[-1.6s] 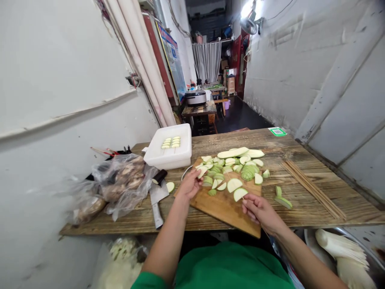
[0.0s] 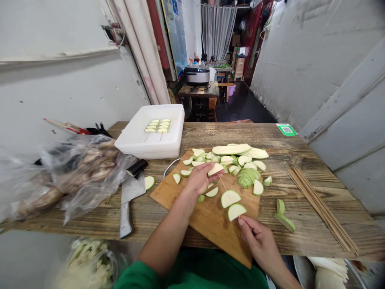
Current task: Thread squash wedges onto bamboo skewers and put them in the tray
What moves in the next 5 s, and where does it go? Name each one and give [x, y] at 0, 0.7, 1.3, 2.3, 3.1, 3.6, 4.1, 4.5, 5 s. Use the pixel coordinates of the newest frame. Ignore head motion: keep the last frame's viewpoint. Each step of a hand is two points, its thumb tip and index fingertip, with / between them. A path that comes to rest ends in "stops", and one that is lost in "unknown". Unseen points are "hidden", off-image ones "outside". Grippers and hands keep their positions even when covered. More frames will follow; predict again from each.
half-moon squash wedge: [215, 169] [216, 170] [218, 171] [220, 173] stops
left hand: [214, 164]/[217, 164] [215, 165]/[219, 165] [217, 166]/[220, 166] [219, 168]/[222, 167] stops
right hand: [239, 222]/[233, 224] [239, 222]/[233, 224] [239, 221]/[236, 227] [238, 220]/[233, 220] [238, 220]/[233, 218] [238, 221]/[234, 221] [238, 219]/[233, 219] [237, 218]/[233, 218] [236, 216]/[231, 215]

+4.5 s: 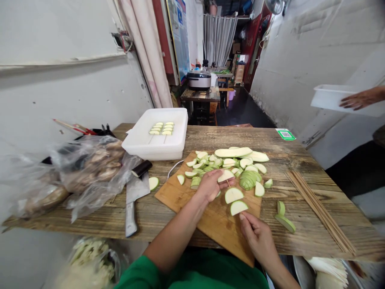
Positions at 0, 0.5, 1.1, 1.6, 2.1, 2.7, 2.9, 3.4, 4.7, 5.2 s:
bamboo skewer with squash wedges: [236, 201] [235, 201] [235, 199] [235, 199] [234, 193] [245, 190] [246, 191] [244, 192] [234, 196] [231, 196]
half-moon squash wedge: [226, 176] [225, 175] [226, 175] [226, 176] [229, 177] [242, 174] [244, 174] [241, 174] [229, 178] [224, 179]
left hand: [224, 170]/[227, 171] [223, 170]/[226, 171] [224, 170]/[226, 172] [224, 170]/[227, 172] [229, 171]/[232, 172] [197, 178]/[198, 172] [206, 194]/[210, 188] [207, 191]/[211, 188] [217, 162]/[217, 157] [216, 160]/[217, 157]
right hand: [241, 217]/[236, 218] [240, 216]/[234, 216] [239, 215]/[233, 215] [239, 214]/[234, 215] [238, 208]/[232, 205] [246, 207]/[240, 211] [247, 207]/[240, 209] [246, 209]/[238, 206] [240, 212]/[232, 209] [237, 212]/[231, 209]

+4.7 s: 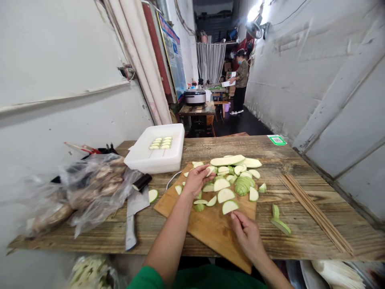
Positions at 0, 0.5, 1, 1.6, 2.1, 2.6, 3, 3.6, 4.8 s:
left hand: [210, 170]/[210, 166] [209, 169]/[210, 165] [209, 168]/[210, 166] [210, 169]/[211, 167] [211, 170]/[212, 168] [212, 172]/[213, 170] [212, 169]/[214, 168] [214, 171]/[215, 173] [215, 172]/[216, 173]

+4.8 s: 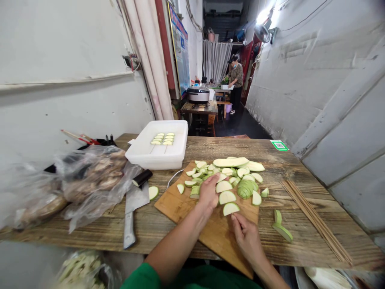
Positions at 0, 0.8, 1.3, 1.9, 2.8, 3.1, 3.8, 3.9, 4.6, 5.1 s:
bamboo skewer with squash wedges: [228, 201] [228, 199] [228, 199] [228, 196] [230, 184] [233, 185] [228, 187] [228, 188] [224, 191] [223, 192]
half-moon squash wedge: [224, 186] [224, 186] [224, 186] [224, 183] [227, 174] [229, 173] [222, 176] [223, 176] [221, 178] [220, 178]
half-moon squash wedge: [221, 177] [221, 177] [221, 177] [221, 174] [225, 166] [227, 166] [219, 168] [220, 168] [214, 170] [214, 170]
left hand: [222, 174]/[222, 175] [222, 174]/[222, 175] [221, 174]/[221, 175] [220, 172]/[223, 172] [236, 188]/[237, 188] [239, 191]/[241, 192] [229, 180]/[231, 182] [231, 181]/[232, 183] [221, 174]/[221, 174] [219, 173]/[221, 172]
right hand: [233, 217]/[227, 218] [232, 217]/[227, 220] [232, 216]/[227, 222] [233, 214]/[229, 220] [234, 208]/[229, 204] [236, 207]/[228, 203] [233, 210]/[226, 207] [234, 210]/[227, 206] [230, 212]/[223, 207] [230, 212]/[223, 209]

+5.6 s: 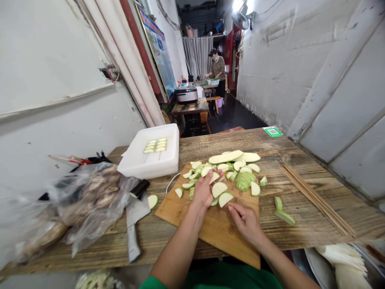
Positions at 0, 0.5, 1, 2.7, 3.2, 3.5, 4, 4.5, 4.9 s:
bamboo skewer with squash wedges: [220, 189] [220, 189] [216, 192] [156, 140] [167, 144] stops
half-moon squash wedge: [214, 177] [214, 179] [210, 184] [153, 131] [168, 138] [168, 138] [167, 143] stops
half-moon squash wedge: [206, 170] [209, 169] [205, 173] [151, 126] [167, 134] [168, 135] [166, 140] stops
left hand: [213, 170]/[215, 171] [208, 168]/[215, 169] [204, 168]/[206, 169] [156, 134]/[156, 132] [170, 134]/[169, 135] [169, 131]/[169, 134] [184, 157]/[185, 151] [194, 205]/[197, 196] [195, 202]/[196, 195]

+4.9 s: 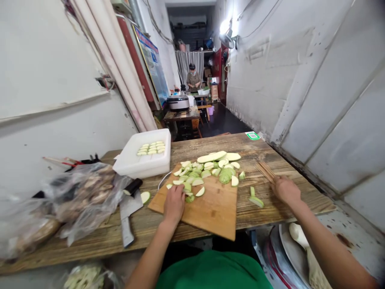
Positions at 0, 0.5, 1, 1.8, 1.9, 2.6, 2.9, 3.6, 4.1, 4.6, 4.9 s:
bare bamboo skewer: hidden [267, 171] [223, 185] [212, 189] [213, 189] [211, 190] [211, 191] [211, 191] [212, 192] [214, 196] [211, 199]
half-moon squash wedge: hidden hidden [178, 185] [195, 161] [196, 162] [198, 165] [198, 166] [198, 166] [199, 166] [203, 168] [196, 166]
left hand: [183, 193]/[185, 187] [184, 193]/[187, 187] [187, 190]/[189, 183] [196, 159]/[194, 164] [194, 158]/[195, 163] [195, 163]/[196, 163] [195, 163]/[196, 164] [196, 164]/[197, 164] [197, 163]/[198, 164] [200, 165]/[202, 165] [193, 162]/[197, 162]
right hand: [273, 183]/[276, 183] [278, 180]/[276, 183] [226, 190]/[225, 185] [214, 193]/[211, 188] [214, 194]/[210, 189] [211, 197]/[208, 188] [211, 197]/[208, 189] [211, 196]/[208, 188] [211, 196]/[208, 188] [211, 194]/[207, 187] [203, 183]/[199, 186]

